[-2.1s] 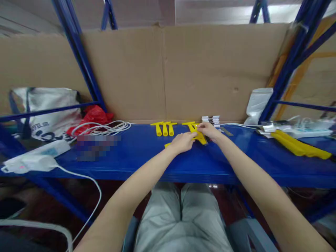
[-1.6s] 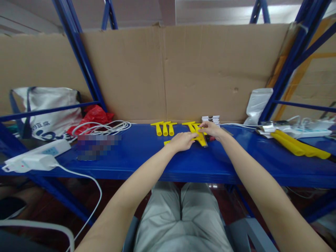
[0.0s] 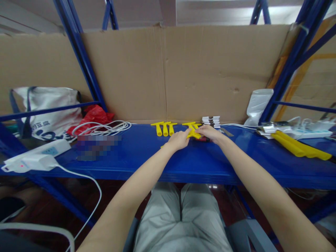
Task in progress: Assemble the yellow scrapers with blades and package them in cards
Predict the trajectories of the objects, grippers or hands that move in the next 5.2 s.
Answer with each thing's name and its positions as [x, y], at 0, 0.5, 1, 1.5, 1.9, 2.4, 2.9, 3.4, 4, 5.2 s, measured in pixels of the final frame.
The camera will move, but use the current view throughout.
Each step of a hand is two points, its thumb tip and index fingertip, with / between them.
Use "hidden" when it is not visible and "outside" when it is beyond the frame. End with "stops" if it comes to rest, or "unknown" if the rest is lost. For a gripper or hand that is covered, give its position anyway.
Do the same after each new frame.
left hand: [188, 138]/[190, 129] [186, 136]/[190, 125] [186, 137]/[189, 126] [188, 139]/[192, 128] [188, 138]/[192, 128] [188, 139]/[192, 129] [187, 128]/[188, 126] [187, 133]/[185, 130] [189, 134]/[188, 133] [194, 134]/[194, 132]

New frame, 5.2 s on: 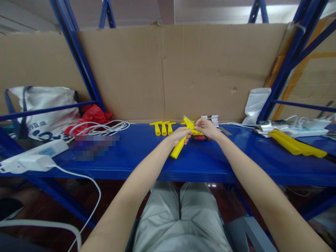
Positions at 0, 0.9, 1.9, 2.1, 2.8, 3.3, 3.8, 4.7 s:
red and black screwdriver: [201, 138] [201, 138] [201, 138] [201, 138] [201, 132] [212, 119] [211, 117] [212, 116]
left hand: [192, 134]/[192, 132] [191, 132]/[190, 130] [190, 131]/[188, 128] [189, 130]/[187, 128] [185, 130]/[185, 129] [184, 133]/[182, 131] stops
right hand: [194, 128]/[197, 125] [194, 125]/[197, 123] [192, 124]/[195, 123] [197, 128]/[201, 128] [202, 134]/[207, 134] [218, 105]/[218, 112] [221, 103]/[220, 109] [223, 102]/[224, 109]

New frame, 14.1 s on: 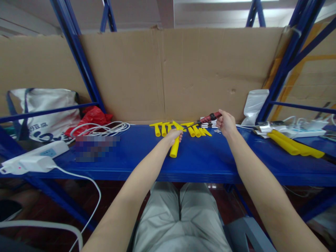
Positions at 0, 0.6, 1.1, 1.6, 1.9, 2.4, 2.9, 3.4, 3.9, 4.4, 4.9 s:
red and black screwdriver: [208, 118] [207, 116] [208, 118] [208, 116] [207, 117] [208, 117] [212, 118] [202, 124] [198, 131] [196, 136] [194, 137]
right hand: [217, 107]/[222, 114] [217, 106]/[219, 112] [217, 107]/[222, 114] [217, 105]/[218, 110] [216, 106]/[220, 113] [219, 105]/[221, 113] [223, 104]/[226, 113] [210, 112]/[214, 116] [204, 124]/[205, 128] [201, 131]/[202, 136] [199, 133]/[202, 137]

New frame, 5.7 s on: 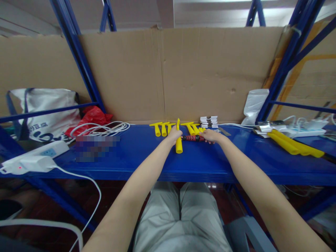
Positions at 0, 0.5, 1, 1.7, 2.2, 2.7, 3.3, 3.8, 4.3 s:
yellow T-shaped scraper: [179, 139] [182, 138] [188, 135] [188, 135] [188, 135] [189, 132] stops
left hand: [182, 134]/[181, 126] [183, 138]/[191, 130] [186, 138]/[194, 130] [187, 139]/[194, 130] [186, 138]/[193, 130] [188, 137]/[195, 129] [188, 137]/[196, 130] [188, 135]/[195, 127] [186, 136]/[193, 127]
right hand: [198, 133]/[202, 140] [220, 130]/[218, 129] [220, 133]/[216, 130] [216, 133]/[214, 132] [215, 134]/[214, 135] [199, 129]/[198, 130] [199, 131]/[199, 132] [198, 126]/[198, 126] [197, 127]/[197, 131]

